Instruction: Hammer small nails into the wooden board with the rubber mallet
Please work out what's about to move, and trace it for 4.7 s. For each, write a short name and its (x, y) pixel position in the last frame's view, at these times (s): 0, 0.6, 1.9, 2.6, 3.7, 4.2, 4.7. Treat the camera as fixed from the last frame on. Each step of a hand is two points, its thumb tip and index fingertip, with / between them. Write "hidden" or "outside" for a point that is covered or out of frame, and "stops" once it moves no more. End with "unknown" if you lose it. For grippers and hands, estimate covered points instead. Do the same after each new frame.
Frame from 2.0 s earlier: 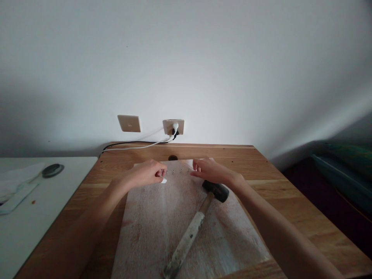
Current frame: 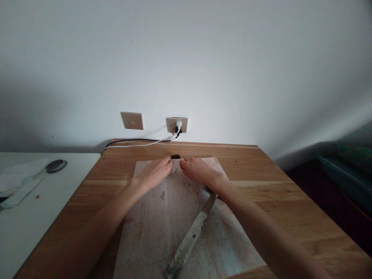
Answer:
pale wooden board: (182, 209) (182, 209) (182, 209) (182, 209) (134, 214) (132, 215) (142, 214)
left hand: (169, 167)/(170, 169) (169, 165)/(169, 166) (171, 192)/(171, 195) (141, 218)/(151, 210) (57, 244)/(68, 229) unknown
right hand: (183, 168)/(182, 169) (175, 170)/(176, 167) (170, 170)/(172, 171) (226, 184)/(221, 177) (188, 249)/(181, 226) (191, 240)/(186, 221) (202, 235)/(195, 218)

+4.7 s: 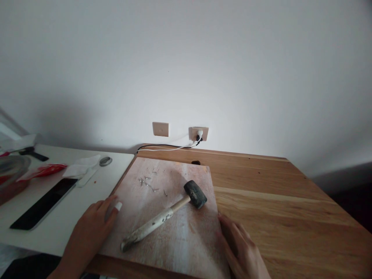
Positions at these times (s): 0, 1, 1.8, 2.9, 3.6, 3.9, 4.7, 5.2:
pale wooden board: (167, 208) (218, 215) (219, 210) stops
black rubber mallet with pale handle: (170, 212) (170, 212) (170, 212) (170, 212) (170, 212) (256, 216) (270, 210) (257, 207)
small metal nail: hidden hidden hidden hidden hidden (199, 179) (180, 164) (187, 165)
right hand: (222, 235)/(216, 219) (291, 235)/(286, 229) (289, 237)/(284, 231) (292, 236)/(286, 229) (231, 226)/(224, 215) (234, 224)/(234, 229) (259, 235)/(262, 229) (253, 228)/(247, 215)

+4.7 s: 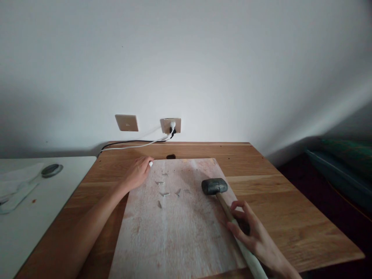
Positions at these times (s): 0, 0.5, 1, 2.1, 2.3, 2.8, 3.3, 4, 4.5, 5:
black rubber mallet with pale handle: (229, 215) (221, 214) (242, 206) (224, 206) (225, 206) (231, 206) (231, 205) (228, 189) (229, 188) (223, 188)
small metal nail: (153, 161) (159, 162) (183, 165) (195, 162) (196, 162) (201, 165) stops
left hand: (149, 163)/(154, 164) (156, 162)/(158, 164) (180, 167)/(175, 170) (191, 164)/(196, 164) (192, 164)/(196, 163) (194, 166)/(200, 168) (194, 168)/(200, 170) (196, 169)/(202, 158) stops
right hand: (228, 220)/(231, 213) (222, 217)/(218, 202) (237, 218)/(237, 215) (231, 218)/(223, 203) (232, 218)/(226, 203) (237, 216)/(230, 203) (236, 216)/(229, 203) (231, 198)/(226, 187) (231, 196)/(227, 187) (226, 196)/(221, 186)

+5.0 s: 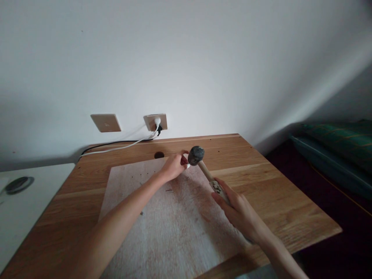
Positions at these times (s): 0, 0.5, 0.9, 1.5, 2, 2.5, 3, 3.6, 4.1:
black rubber mallet with pale handle: (213, 183) (211, 183) (215, 184) (222, 191) (222, 191) (220, 188) (201, 182) (209, 186) (224, 198)
left hand: (183, 166)/(190, 156) (183, 167)/(190, 157) (183, 170)/(184, 165) (180, 173)/(185, 174) (174, 167)/(179, 169) (177, 166)/(181, 166) (174, 168)/(181, 155) (172, 170)/(178, 163) (167, 190)/(173, 195)
right hand: (214, 192)/(210, 182) (212, 193)/(208, 182) (215, 193)/(212, 182) (225, 200)/(219, 191) (225, 201)/(219, 190) (221, 198)/(216, 188) (203, 192)/(198, 180) (211, 198)/(207, 183) (227, 209)/(219, 196)

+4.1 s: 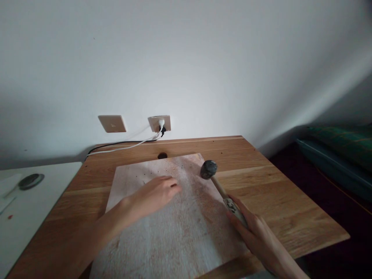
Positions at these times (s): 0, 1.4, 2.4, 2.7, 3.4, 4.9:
black rubber mallet with pale handle: (227, 200) (197, 184) (209, 205) (210, 205) (210, 205) (187, 188)
small metal nail: (178, 191) (174, 169) hidden hidden hidden hidden
small metal nail: hidden hidden (160, 185) (157, 177) (168, 168) (166, 169)
left hand: (170, 190)/(176, 195) (169, 170)/(176, 157) (153, 187)/(156, 189) (151, 177)/(154, 180) (163, 170)/(166, 174) (160, 171)/(170, 162)
right hand: (230, 211)/(222, 197) (199, 197)/(196, 182) (213, 218)/(209, 201) (214, 219)/(209, 202) (215, 218)/(210, 201) (187, 198)/(185, 190)

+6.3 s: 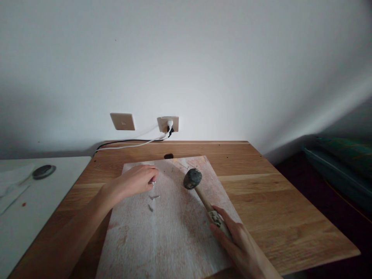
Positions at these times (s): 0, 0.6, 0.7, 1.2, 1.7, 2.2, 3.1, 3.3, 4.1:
black rubber mallet with pale handle: (212, 212) (212, 212) (212, 212) (212, 212) (201, 197) (185, 185) (186, 188) (185, 188) (208, 212)
small metal nail: (155, 180) (164, 168) stops
left hand: (149, 181)/(153, 184) (161, 170)/(165, 170) (162, 170)/(165, 170) (162, 171)/(166, 171) (162, 171)/(166, 169) (160, 172)/(166, 161) (159, 172)/(167, 159) (159, 172)/(167, 160) (143, 189)/(144, 188)
right hand: (215, 224)/(212, 207) (214, 223)/(211, 209) (214, 223)/(211, 209) (214, 224)/(212, 208) (202, 210)/(202, 196) (184, 194)/(183, 187) (184, 197)/(183, 188) (184, 198)/(183, 189) (210, 225)/(208, 209)

